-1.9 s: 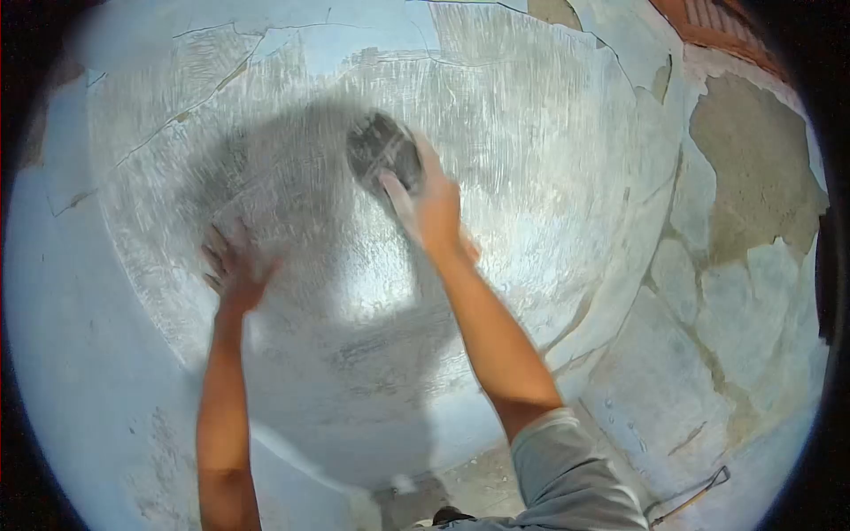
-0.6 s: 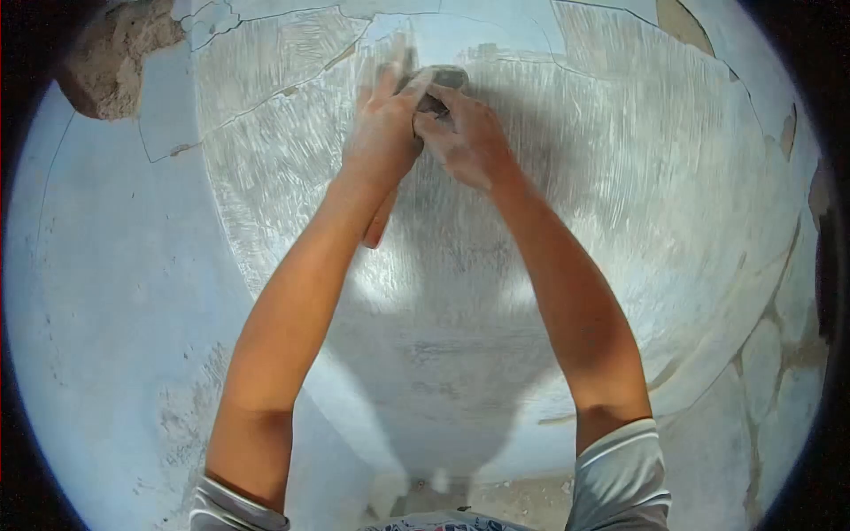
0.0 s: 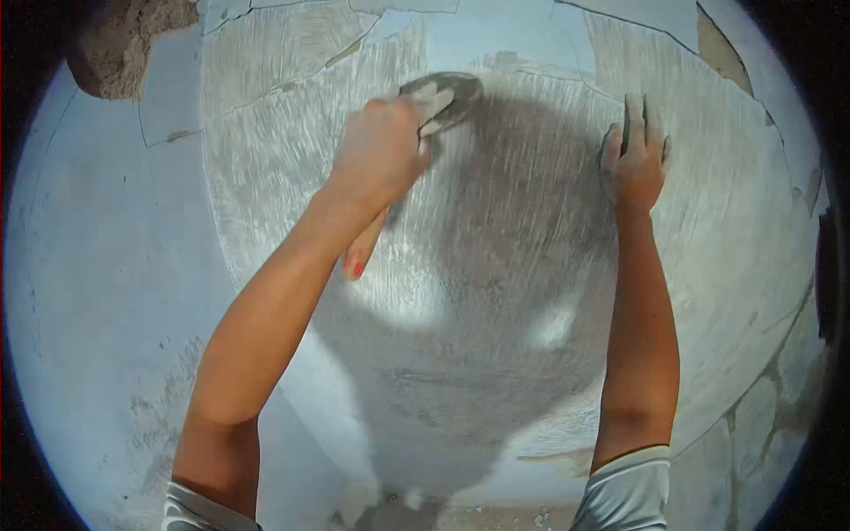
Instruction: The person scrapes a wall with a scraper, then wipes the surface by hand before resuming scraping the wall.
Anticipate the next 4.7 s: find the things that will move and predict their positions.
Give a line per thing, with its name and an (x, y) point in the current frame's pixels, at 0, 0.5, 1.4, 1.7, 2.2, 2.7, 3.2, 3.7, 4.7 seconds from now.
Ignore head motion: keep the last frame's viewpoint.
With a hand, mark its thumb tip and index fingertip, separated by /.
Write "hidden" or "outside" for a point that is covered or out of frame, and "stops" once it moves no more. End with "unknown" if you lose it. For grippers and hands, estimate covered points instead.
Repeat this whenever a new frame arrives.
metal trowel scraper with wooden handle: (428, 112) (445, 74) (444, 72) (446, 67) (451, 55) (424, 90) (321, 106) (315, 349) (347, 445)
left hand: (417, 140)/(440, 99) (428, 97)/(446, 63) (416, 83)/(431, 73) (398, 89)/(434, 63) (437, 73)/(466, 46) (418, 97)/(424, 69) (333, 116)/(331, 122) (310, 370)/(321, 368) (347, 455)/(359, 452)
right hand: (617, 126)/(631, 96) (619, 131)/(631, 101) (621, 142)/(631, 113) (620, 143)/(631, 115) (624, 145)/(633, 116) (625, 147)/(632, 119) (625, 147)/(632, 119) stops

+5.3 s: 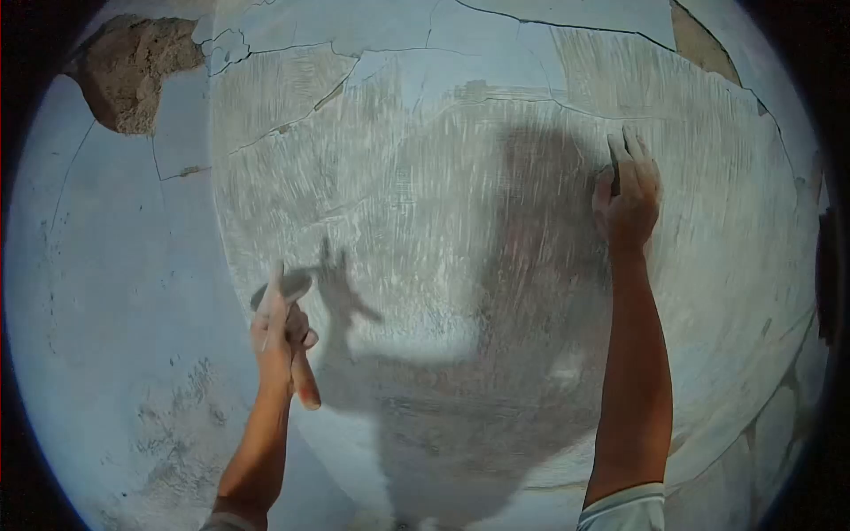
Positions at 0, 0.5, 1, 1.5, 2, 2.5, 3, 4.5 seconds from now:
metal trowel scraper with wooden handle: (287, 297) (384, 158) (394, 177) (404, 137) (407, 100) (414, 120) (407, 124) (394, 121)
left hand: (282, 293)/(278, 266) (402, 166)/(384, 140) (398, 184)/(366, 161) (414, 134)/(383, 118) (403, 83)/(399, 94) (410, 109)/(407, 111) (400, 110)/(399, 104) (400, 113)/(373, 92)

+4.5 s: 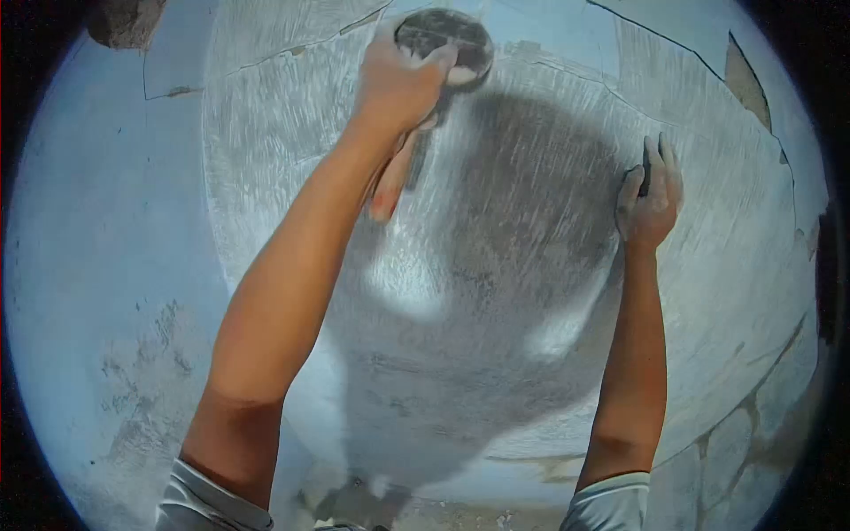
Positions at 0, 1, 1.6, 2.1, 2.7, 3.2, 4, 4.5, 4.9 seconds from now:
metal trowel scraper with wooden handle: (442, 58) (414, 90) (443, 22) (424, 48) (429, 40) (436, 22) (432, 45) (429, 56) (427, 57)
left hand: (456, 51)/(422, 24) (433, 96)/(394, 51) (443, 28)/outside (437, 52)/(403, 10) (445, 48)/(396, 3) (445, 32)/(390, 1) (448, 51)/(398, 22) (443, 51)/(410, 37) (447, 47)/(416, 32)

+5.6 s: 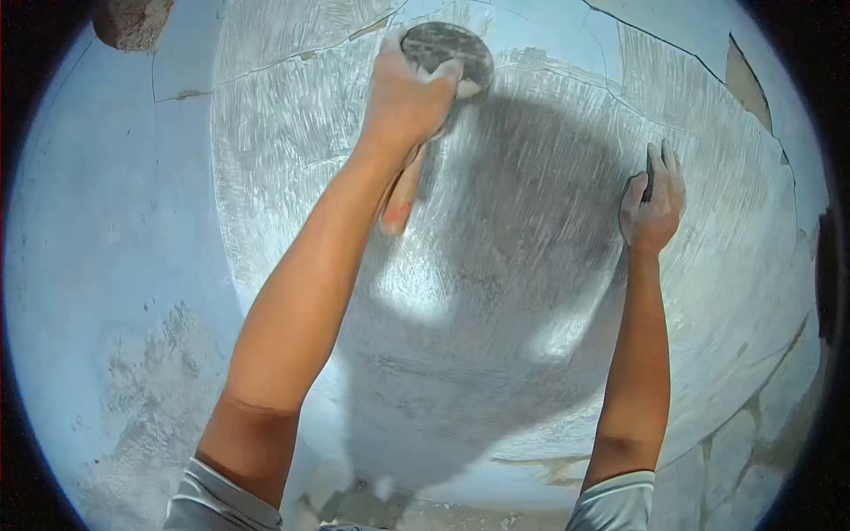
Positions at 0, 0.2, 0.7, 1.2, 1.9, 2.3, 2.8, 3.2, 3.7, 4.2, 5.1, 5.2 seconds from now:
metal trowel scraper with wooden handle: (444, 64) (461, 36) (446, 62) (471, 29) (466, 29) (455, 40) (462, 43) (476, 31) (437, 88) (426, 118) (445, 75) (435, 92)
left hand: (456, 56)/(429, 32) (467, 37)/(420, 21) (464, 55)/(429, 36) (470, 21)/(444, 18) (471, 26)/(432, 11) (470, 46)/(428, 27) (466, 35)/(425, 11) (482, 30)/(434, 11) (449, 89)/(418, 62) (441, 106)/(405, 71) (454, 80)/(421, 56) (442, 101)/(407, 77)

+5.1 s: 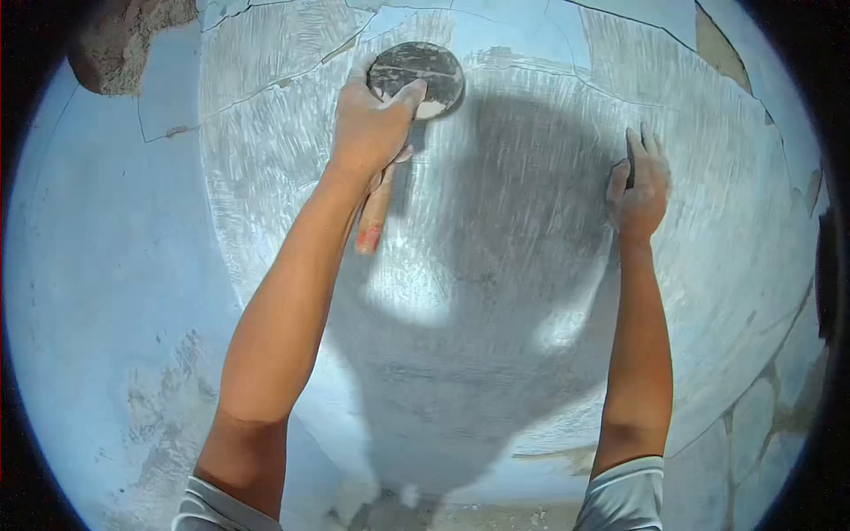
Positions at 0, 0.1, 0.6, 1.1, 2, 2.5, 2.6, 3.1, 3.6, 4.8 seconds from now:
metal trowel scraper with wooden handle: (413, 88) (406, 105) (407, 122) (427, 86) (354, 476) (328, 472) (327, 472) (296, 489) (302, 490) (312, 496)
left hand: (422, 92)/(390, 71) (412, 113)/(379, 93) (415, 117)/(383, 86) (433, 81)/(396, 46) (341, 478)/(350, 477) (311, 488)/(320, 480) (308, 486)/(317, 479) (286, 480)/(292, 483) (280, 483)/(290, 485) (304, 484)/(310, 474)
right hand: (628, 160)/(633, 129) (628, 163)/(633, 133) (635, 176)/(638, 142) (632, 175)/(636, 141) (352, 516)/(381, 479) (342, 518)/(341, 480) (346, 518)/(342, 482) (304, 525)/(300, 489) (314, 523)/(326, 491) (307, 526)/(318, 495)

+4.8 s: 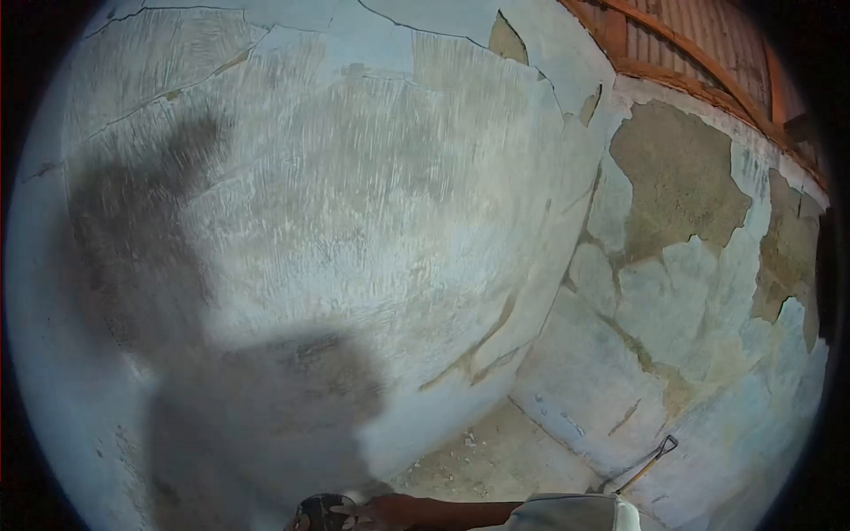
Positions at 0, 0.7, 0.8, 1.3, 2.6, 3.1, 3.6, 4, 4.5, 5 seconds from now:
metal trowel scraper with wooden handle: (325, 514) (397, 360) (415, 353) (436, 250) (374, 82) (371, 87) (368, 74) (371, 70) (372, 73) (369, 97)
left hand: (305, 516)/(300, 506) (184, 246)/(152, 193) (193, 238)/(156, 177) (206, 264)/(160, 199) (201, 266)/(167, 193) stops
right hand: (359, 530)/(335, 500) (416, 404)/(417, 355) (430, 393)/(434, 345) (443, 289)/(446, 246) (366, 100)/(419, 89) (363, 96)/(414, 80) (357, 88)/(413, 78) (360, 86)/(410, 79) (360, 92)/(412, 82) (358, 108)/(413, 93)

